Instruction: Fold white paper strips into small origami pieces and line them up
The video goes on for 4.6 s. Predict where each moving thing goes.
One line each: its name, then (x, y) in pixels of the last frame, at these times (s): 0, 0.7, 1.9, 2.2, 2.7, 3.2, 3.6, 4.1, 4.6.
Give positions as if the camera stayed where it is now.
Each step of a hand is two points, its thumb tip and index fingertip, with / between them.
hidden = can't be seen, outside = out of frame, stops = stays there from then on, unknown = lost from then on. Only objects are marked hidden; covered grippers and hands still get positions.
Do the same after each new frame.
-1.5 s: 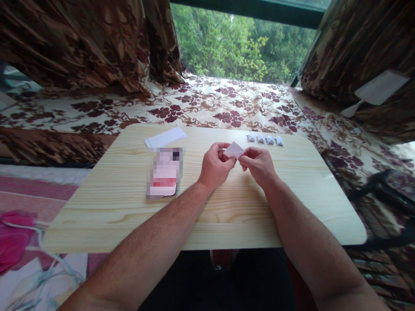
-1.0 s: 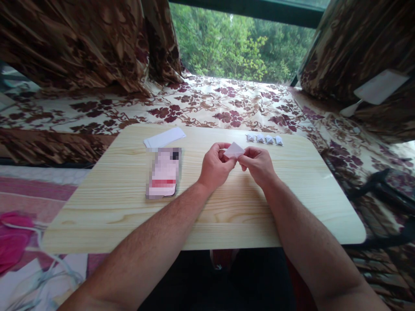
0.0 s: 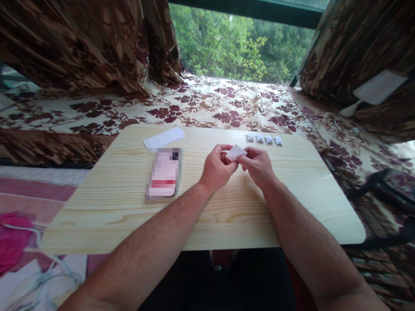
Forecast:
white paper folded into a diamond: (236, 153) (237, 153) (231, 157) (230, 159) (230, 164) (235, 164) (237, 165) stops
left hand: (240, 161)/(233, 150) (241, 163)/(235, 151) (231, 150)/(229, 156) (231, 151)/(229, 156) (233, 155)/(232, 161) (236, 161)/(236, 162) (237, 163)/(236, 157) stops
right hand: (239, 159)/(240, 160) (237, 159)/(239, 160) (235, 156)/(234, 153) (236, 158)/(235, 152) (236, 163)/(236, 163) (237, 159)/(238, 159) stops

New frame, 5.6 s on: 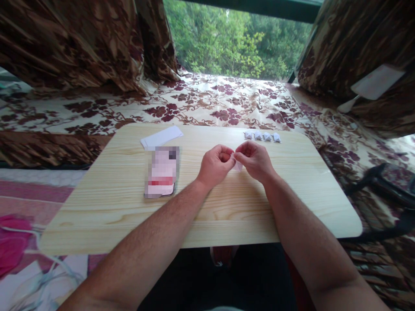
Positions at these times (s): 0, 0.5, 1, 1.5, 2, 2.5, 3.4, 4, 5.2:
left hand: (238, 159)/(233, 155) (236, 158)/(232, 157) (235, 154)/(231, 158) (229, 149)/(227, 154) (230, 149)/(228, 156) (230, 150)/(228, 156) (236, 155)/(232, 157) (234, 154)/(232, 158) (233, 152)/(231, 158)
right hand: (233, 154)/(238, 154) (234, 155)/(239, 153) (233, 156)/(238, 155) (231, 157)/(234, 160) (234, 158)/(237, 161) (232, 157)/(236, 162) (234, 154)/(238, 158) stops

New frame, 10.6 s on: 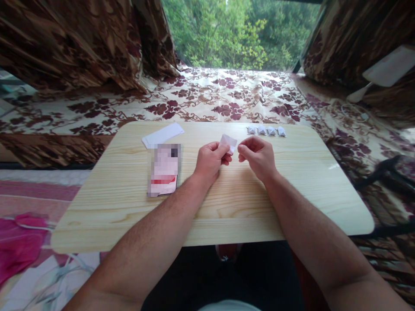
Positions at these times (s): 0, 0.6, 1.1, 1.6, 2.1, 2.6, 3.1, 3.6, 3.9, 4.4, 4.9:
left hand: (232, 145)/(229, 151) (237, 149)/(233, 150) (239, 149)/(233, 147) (241, 149)/(233, 145) (239, 149)/(233, 145) (241, 147)/(233, 144) (238, 151)/(231, 141) stops

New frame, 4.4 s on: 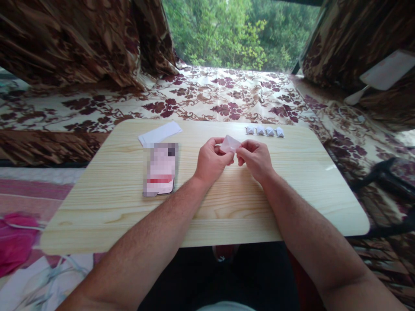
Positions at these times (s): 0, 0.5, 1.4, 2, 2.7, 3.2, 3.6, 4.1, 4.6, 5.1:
left hand: (237, 153)/(229, 142) (237, 154)/(230, 143) (238, 155)/(231, 143) (239, 157)/(232, 144) (238, 157)/(233, 145) (238, 158)/(233, 147) (236, 157)/(233, 150) (235, 155)/(232, 151) (233, 155)/(231, 151) (234, 149)/(229, 156)

